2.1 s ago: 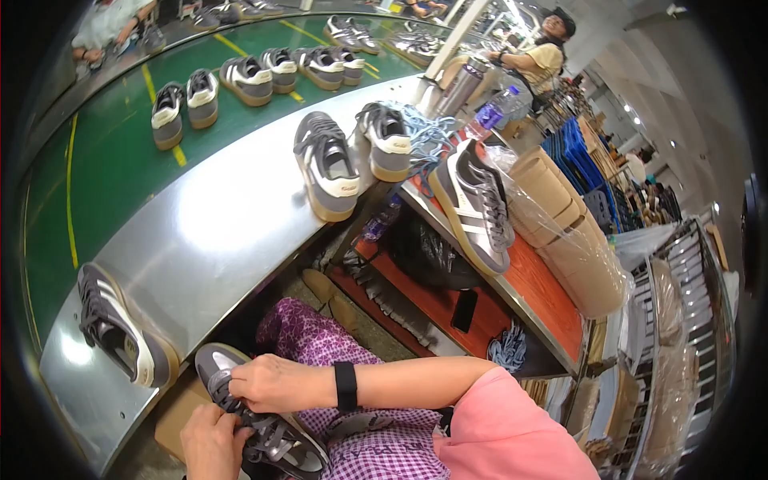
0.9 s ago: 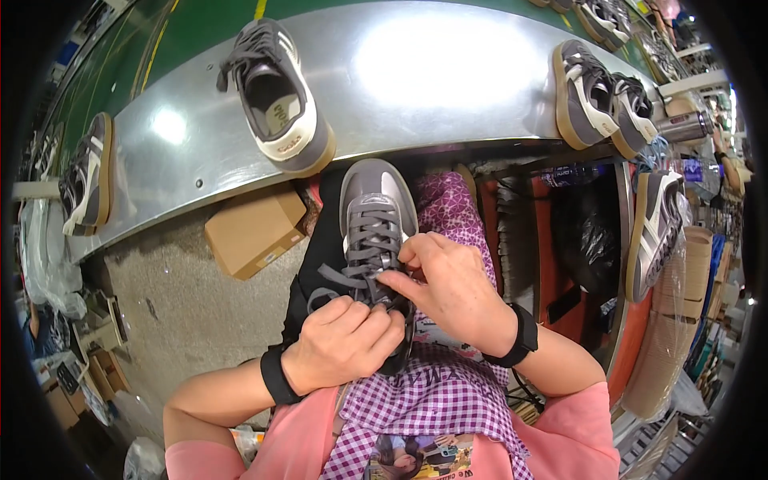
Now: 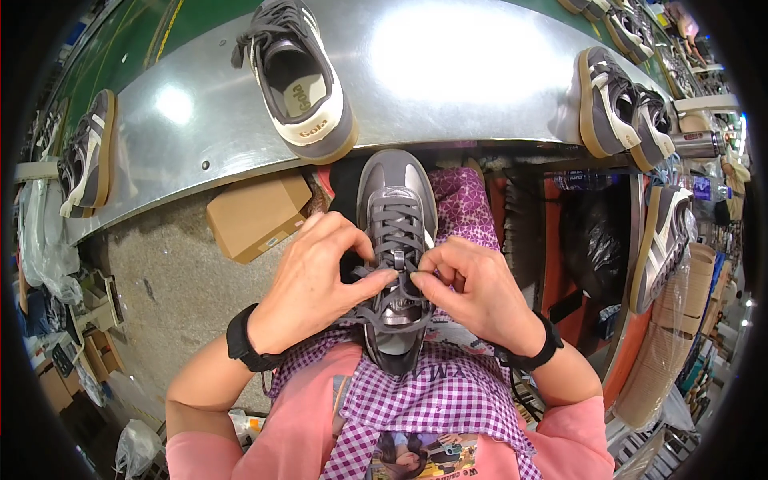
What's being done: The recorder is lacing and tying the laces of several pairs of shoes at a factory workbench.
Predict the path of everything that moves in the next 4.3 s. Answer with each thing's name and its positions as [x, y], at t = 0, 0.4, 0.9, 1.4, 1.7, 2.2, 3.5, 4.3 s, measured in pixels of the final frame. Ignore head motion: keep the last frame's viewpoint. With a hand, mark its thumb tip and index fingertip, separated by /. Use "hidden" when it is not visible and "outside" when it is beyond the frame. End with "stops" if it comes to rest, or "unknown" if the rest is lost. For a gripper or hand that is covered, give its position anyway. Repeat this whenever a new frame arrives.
left hand: [377, 271]/[361, 256] [357, 287]/[340, 280] [361, 278]/[369, 264] [363, 287]/[351, 262] [348, 349]/[335, 341] [370, 338]/[351, 302] [381, 364]/[365, 361] [364, 349]/[350, 343]
right hand: [421, 284]/[432, 277] [427, 281]/[433, 279] [431, 256]/[433, 259] [453, 332]/[454, 321] [469, 285]/[464, 280] [421, 356]/[425, 346] [430, 280]/[418, 273] [432, 279]/[432, 268]

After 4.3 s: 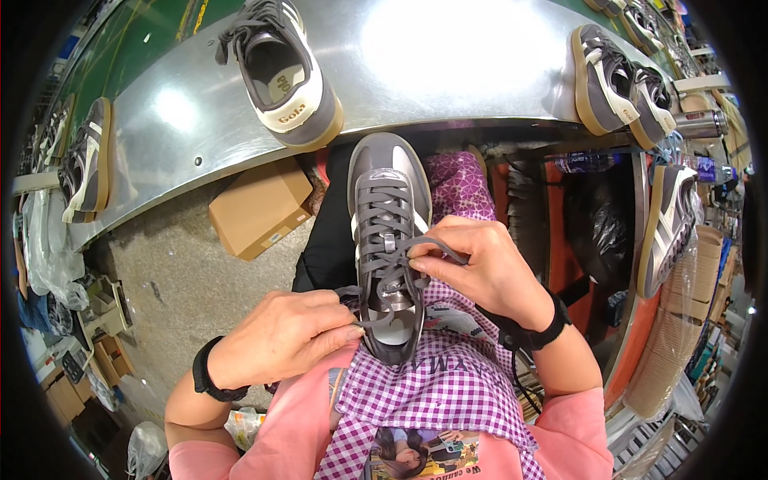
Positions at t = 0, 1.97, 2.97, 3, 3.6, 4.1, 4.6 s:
grey sneaker with white stripes: [390, 247] [388, 249] [412, 263] [415, 266] [393, 241] [381, 236] [398, 222]
left hand: [357, 337]/[343, 331] [246, 273]/[236, 284] [403, 314]/[410, 267] [418, 332]/[433, 282] [345, 287]/[342, 263] [350, 312]/[343, 305] [316, 98]/[308, 48]
right hand: [426, 263]/[427, 252] [419, 311]/[417, 268] [655, 377]/[619, 399] [642, 385]/[608, 406] [427, 333]/[419, 329] [398, 265]/[401, 244] [410, 285]/[444, 224]

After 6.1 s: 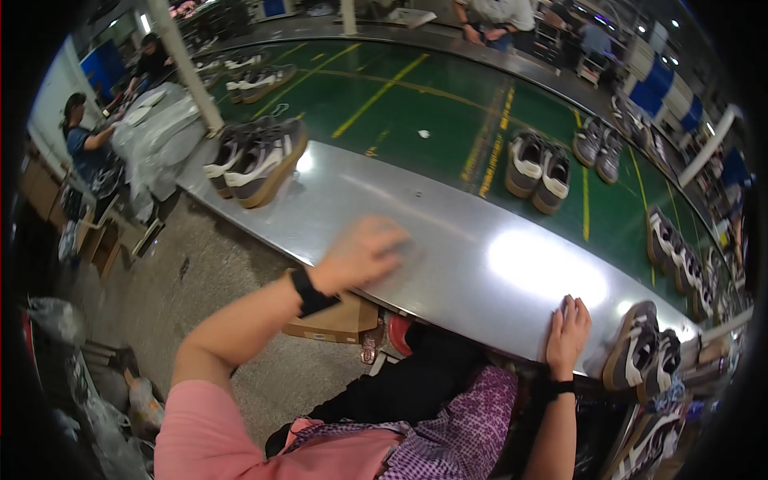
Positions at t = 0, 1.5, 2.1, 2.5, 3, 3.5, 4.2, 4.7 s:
grey sneaker with white stripes: [228, 156] [560, 303] [493, 302] [462, 419] [451, 428] [470, 418] [464, 411] [464, 410]
grey sneaker with white stripes: [268, 164] [559, 300] [538, 312] stops
left hand: [395, 263]/[403, 240] [520, 330]/[520, 297] [459, 293]/[459, 248] [392, 422]/[415, 376] [387, 420]/[388, 370] [427, 400]/[431, 390] [422, 403]/[424, 397] [427, 416]/[415, 402]
right hand: [559, 315]/[570, 300] [552, 305]/[558, 293] [558, 331]/[570, 315] [422, 434]/[467, 390] [442, 447]/[452, 417] [463, 418]/[470, 411] [462, 414]/[466, 402] [447, 423]/[458, 421]

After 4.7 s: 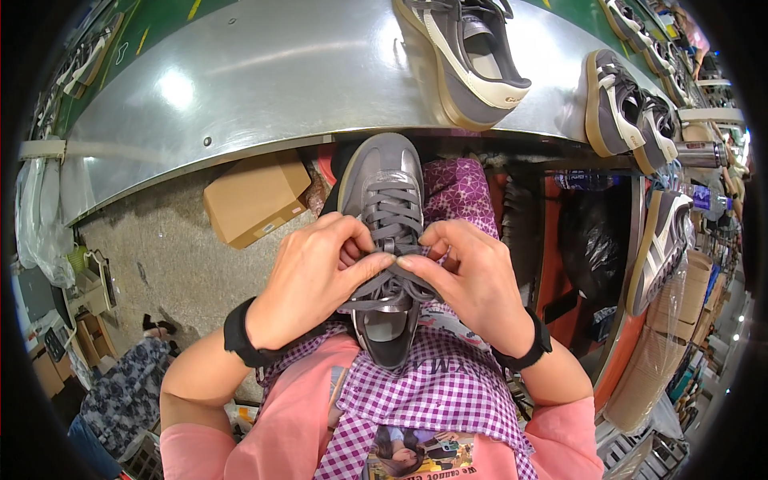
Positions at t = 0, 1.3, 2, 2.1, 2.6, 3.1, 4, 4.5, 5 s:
left hand: [384, 260]/[359, 247] [377, 311]/[367, 291] [379, 313]/[380, 290] [377, 318]/[381, 299] [367, 353]/[350, 328] [362, 388]/[348, 379] [382, 329]/[374, 309] [352, 289]/[349, 269] [362, 274]/[360, 231]
right hand: [414, 259]/[430, 251] [424, 278]/[431, 273] [414, 294]/[416, 266] [410, 304]/[417, 282] [469, 391]/[453, 377] [434, 285]/[435, 263] [443, 293]/[441, 269] [421, 317]/[430, 302] [705, 355]/[676, 385]

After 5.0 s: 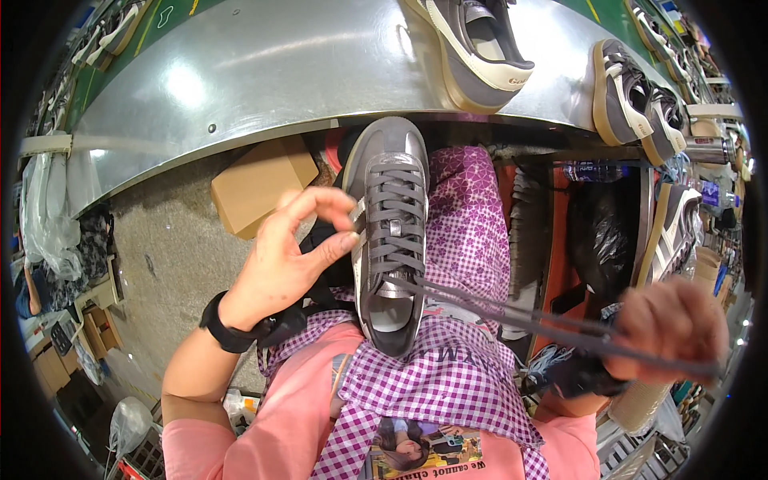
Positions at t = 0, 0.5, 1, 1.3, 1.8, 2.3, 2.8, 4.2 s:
grey sneaker with white stripes: [389, 235] [388, 235] [381, 233] [379, 225] [389, 225] [288, 61] [259, 54] [259, 54]
grey sneaker with white stripes: [474, 48] [474, 48] [474, 48] [474, 48] [474, 48] [474, 48] [404, 150] [376, 247]
left hand: [357, 257]/[355, 213] [488, 441]/[475, 416] [419, 318]/[392, 314] [424, 266]/[414, 261] [388, 286]/[350, 186] [266, 83]/[247, 51] [389, 215]/[345, 131] [362, 232]/[351, 224]
right hand: [717, 344]/[686, 376] [438, 326]/[418, 298] [462, 346]/[468, 350] [452, 255]/[445, 249] [414, 285]/[442, 214] [519, 36]/[529, 20] [421, 210]/[457, 135] [410, 230]/[409, 221]

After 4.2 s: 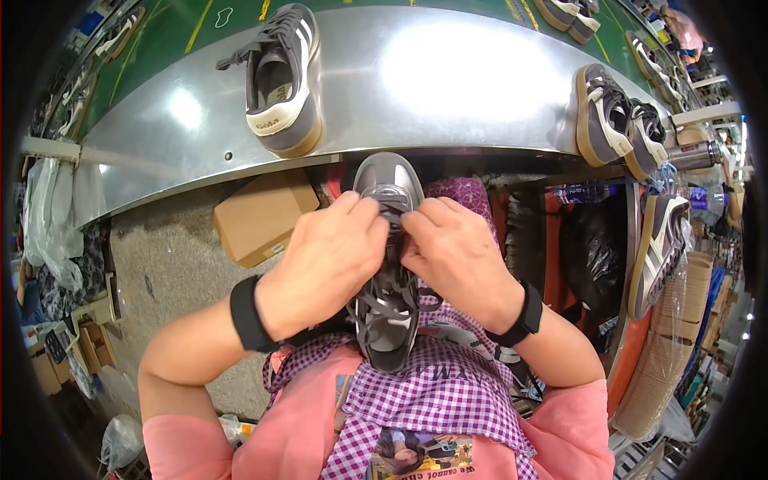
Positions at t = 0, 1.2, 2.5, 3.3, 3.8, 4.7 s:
grey sneaker with white stripes: [388, 262] [391, 247] [393, 247] [394, 248] [397, 245] [393, 257]
left hand: [374, 248]/[365, 241] [361, 262]/[357, 260] [343, 285]/[344, 276] [395, 314]/[394, 281] [326, 384]/[325, 365] [390, 268]/[388, 252]
right hand: [418, 247]/[417, 239] [425, 238]/[416, 249] [424, 268]/[435, 247] [434, 284]/[434, 269] [465, 310]/[461, 314] [440, 289]/[448, 267]

